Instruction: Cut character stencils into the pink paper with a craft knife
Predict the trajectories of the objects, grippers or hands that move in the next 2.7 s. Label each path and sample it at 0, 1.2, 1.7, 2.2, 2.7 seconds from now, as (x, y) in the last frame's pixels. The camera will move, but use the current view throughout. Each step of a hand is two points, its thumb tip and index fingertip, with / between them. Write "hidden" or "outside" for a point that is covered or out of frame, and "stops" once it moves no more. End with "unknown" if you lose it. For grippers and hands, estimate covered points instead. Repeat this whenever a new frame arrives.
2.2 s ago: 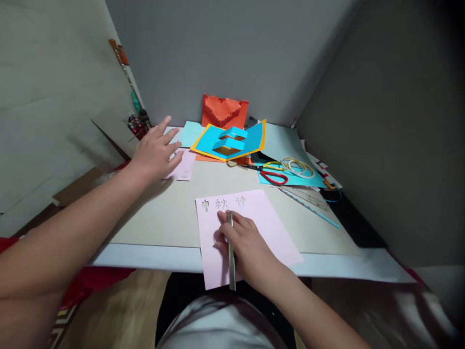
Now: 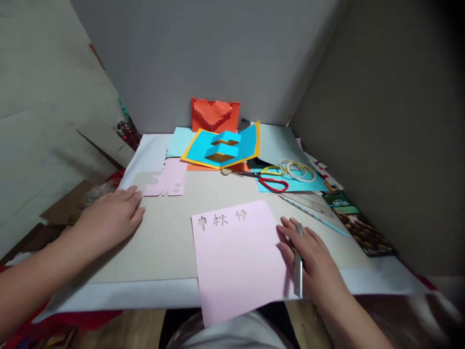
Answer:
pink paper with cut-out characters: (241, 260) (239, 252) (236, 250) stops
silver craft knife: (298, 260) (322, 234) (268, 206) (281, 216) (278, 218)
right hand: (281, 245)/(277, 229) (290, 219)/(272, 212) (245, 204)/(246, 210) (250, 215)/(254, 218) (249, 215)/(251, 219)

